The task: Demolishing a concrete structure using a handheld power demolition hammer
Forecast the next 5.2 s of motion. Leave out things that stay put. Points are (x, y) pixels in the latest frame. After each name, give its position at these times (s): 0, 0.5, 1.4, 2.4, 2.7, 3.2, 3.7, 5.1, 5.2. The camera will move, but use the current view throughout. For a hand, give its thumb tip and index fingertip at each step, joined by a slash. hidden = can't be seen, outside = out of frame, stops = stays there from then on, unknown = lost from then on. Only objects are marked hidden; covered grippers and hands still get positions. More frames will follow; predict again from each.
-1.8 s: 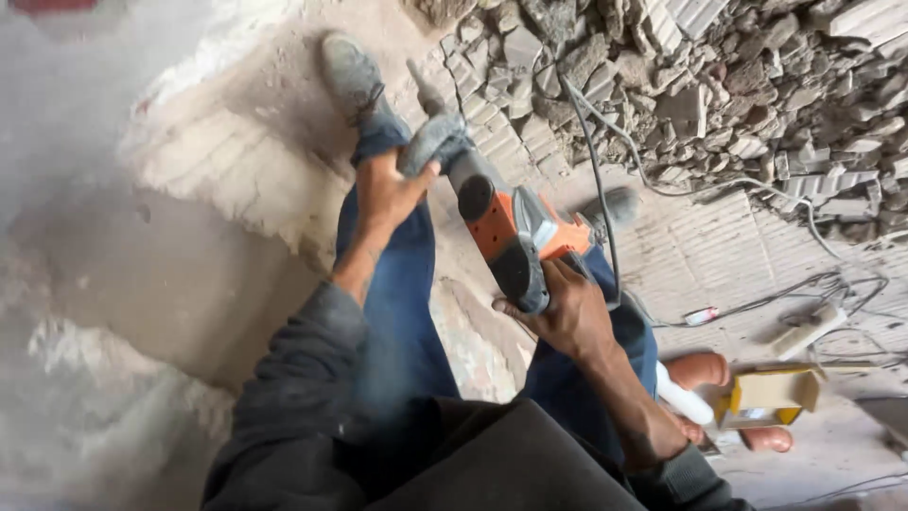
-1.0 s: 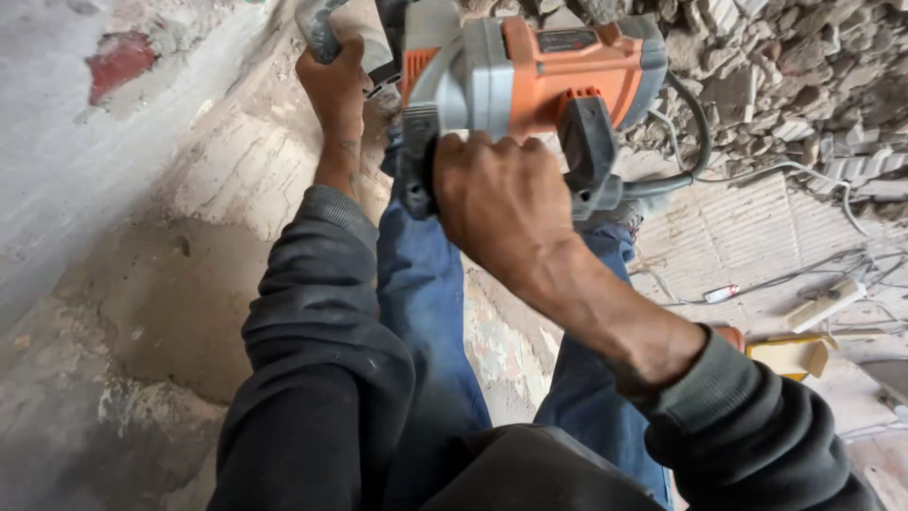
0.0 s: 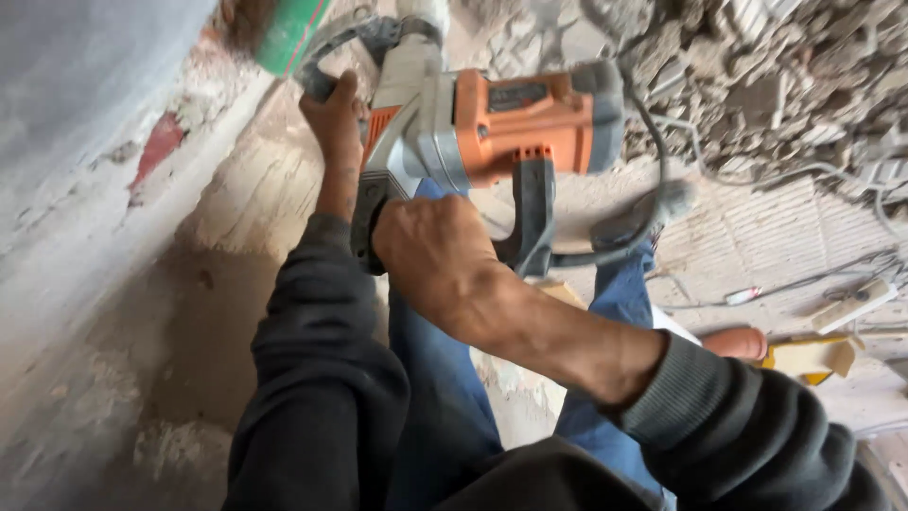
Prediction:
orange and grey demolition hammer: (454, 131) (508, 167) (471, 176) (447, 171) (438, 170) (436, 173) (444, 161) (445, 105) (440, 107)
left hand: (349, 83)/(339, 108) (405, 60)/(392, 57) (435, 38)/(422, 2) (416, 43)/(405, 8) (417, 34)/(408, 2) (421, 26)/outside (435, 12)/outside outside outside
right hand: (409, 240)/(400, 244) (515, 279)/(529, 260) (445, 258)/(463, 234) (386, 262)/(407, 261) (396, 252)/(415, 244) (383, 250)/(408, 241) (372, 237)/(403, 232) (417, 179)/(433, 168) (406, 186)/(427, 170)

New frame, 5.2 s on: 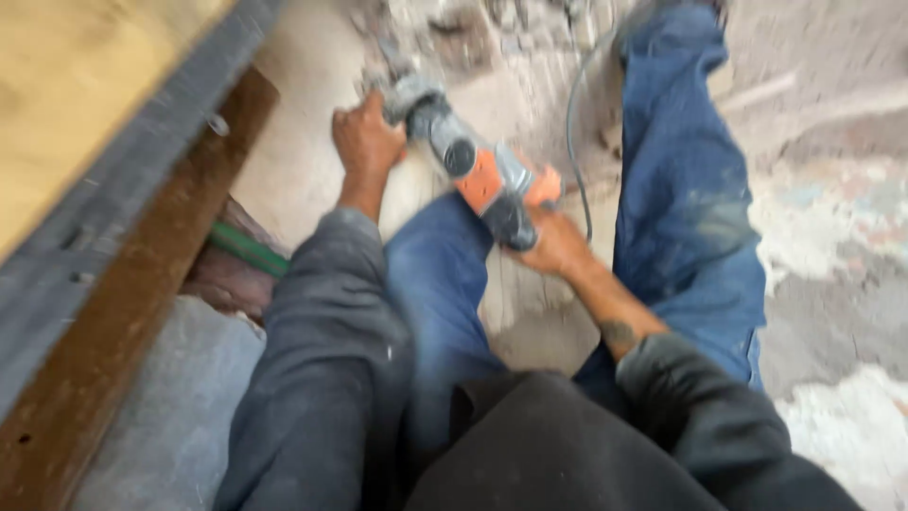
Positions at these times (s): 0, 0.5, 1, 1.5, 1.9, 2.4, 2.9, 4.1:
orange and grey demolition hammer: (482, 173) (494, 137) (490, 186) (533, 198) (531, 143) (427, 31) (525, 162) (519, 210)
left hand: (402, 127)/(383, 102) (405, 88)/(382, 76) (391, 121)/(367, 114) (415, 131)/(401, 135) (395, 90)/(389, 89) outside/(390, 33) (436, 62)/(404, 54) (416, 159)/(390, 152)
right hand: (504, 247)/(512, 218) (527, 209)/(542, 193) (470, 300)/(515, 261) (499, 326)/(551, 282) (489, 279)/(556, 224) (472, 123)/(573, 36) (555, 222)/(569, 195) (535, 307)/(543, 264)

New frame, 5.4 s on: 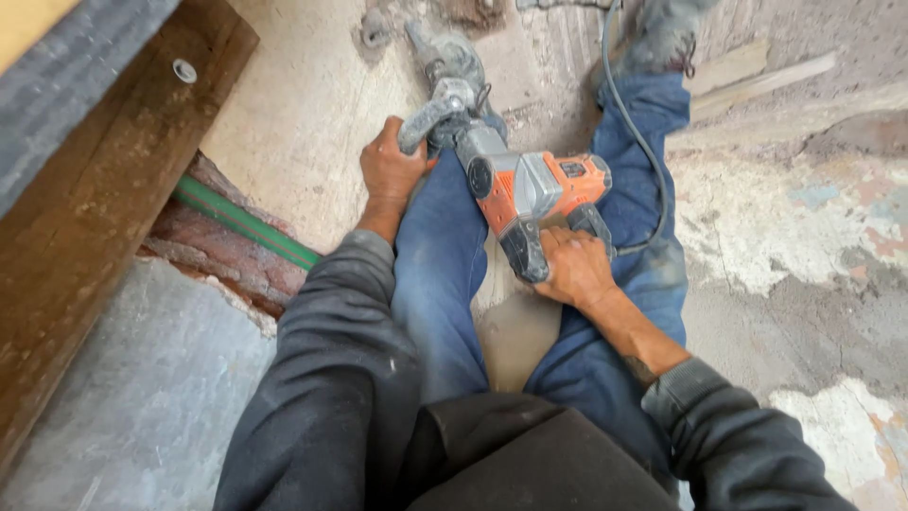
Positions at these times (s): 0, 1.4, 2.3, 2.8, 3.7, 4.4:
orange and grey demolition hammer: (518, 185) (514, 169) (552, 195) (535, 197) (515, 205) (514, 202)
left hand: (423, 138)/(404, 128) (434, 124)/(418, 113) (442, 161)/(429, 152) (430, 139)/(410, 135) (437, 158)/(421, 151) (434, 158)/(421, 156)
right hand: (531, 272)/(547, 246) (529, 249)/(548, 224) (547, 326)/(595, 272) (524, 308)/(561, 262) (525, 302)/(549, 272) (529, 289)/(546, 265)

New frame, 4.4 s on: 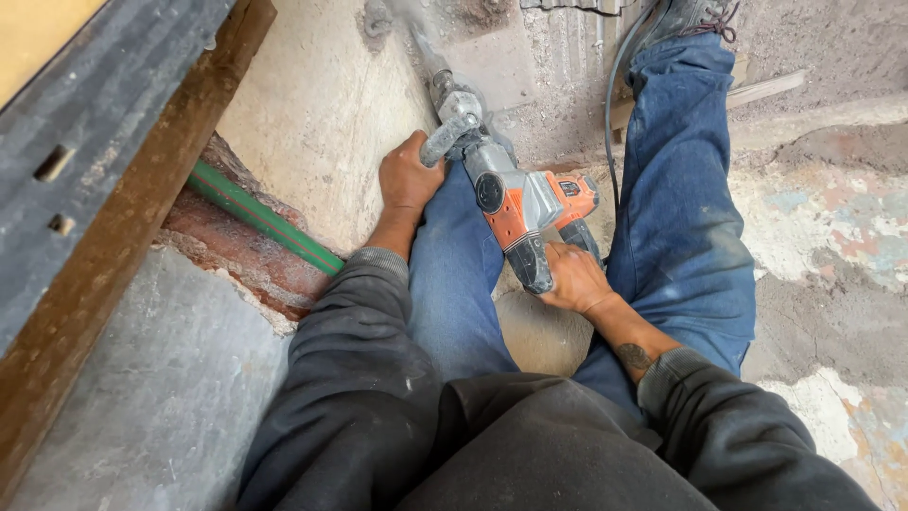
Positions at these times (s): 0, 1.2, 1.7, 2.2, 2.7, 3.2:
orange and grey demolition hammer: (518, 202) (532, 182) (521, 164) (523, 157) (511, 163) (507, 161)
left hand: (439, 155)/(426, 153) (424, 116)/(401, 107) (395, 95)/(381, 92) (394, 102)/(372, 94) (399, 83)/(364, 62) (406, 78)/(372, 78)
right hand: (531, 287)/(547, 264) (508, 301)/(552, 253) (497, 281)/(530, 242) (527, 265)/(547, 229) (520, 259)/(540, 221) (514, 258)/(536, 227)

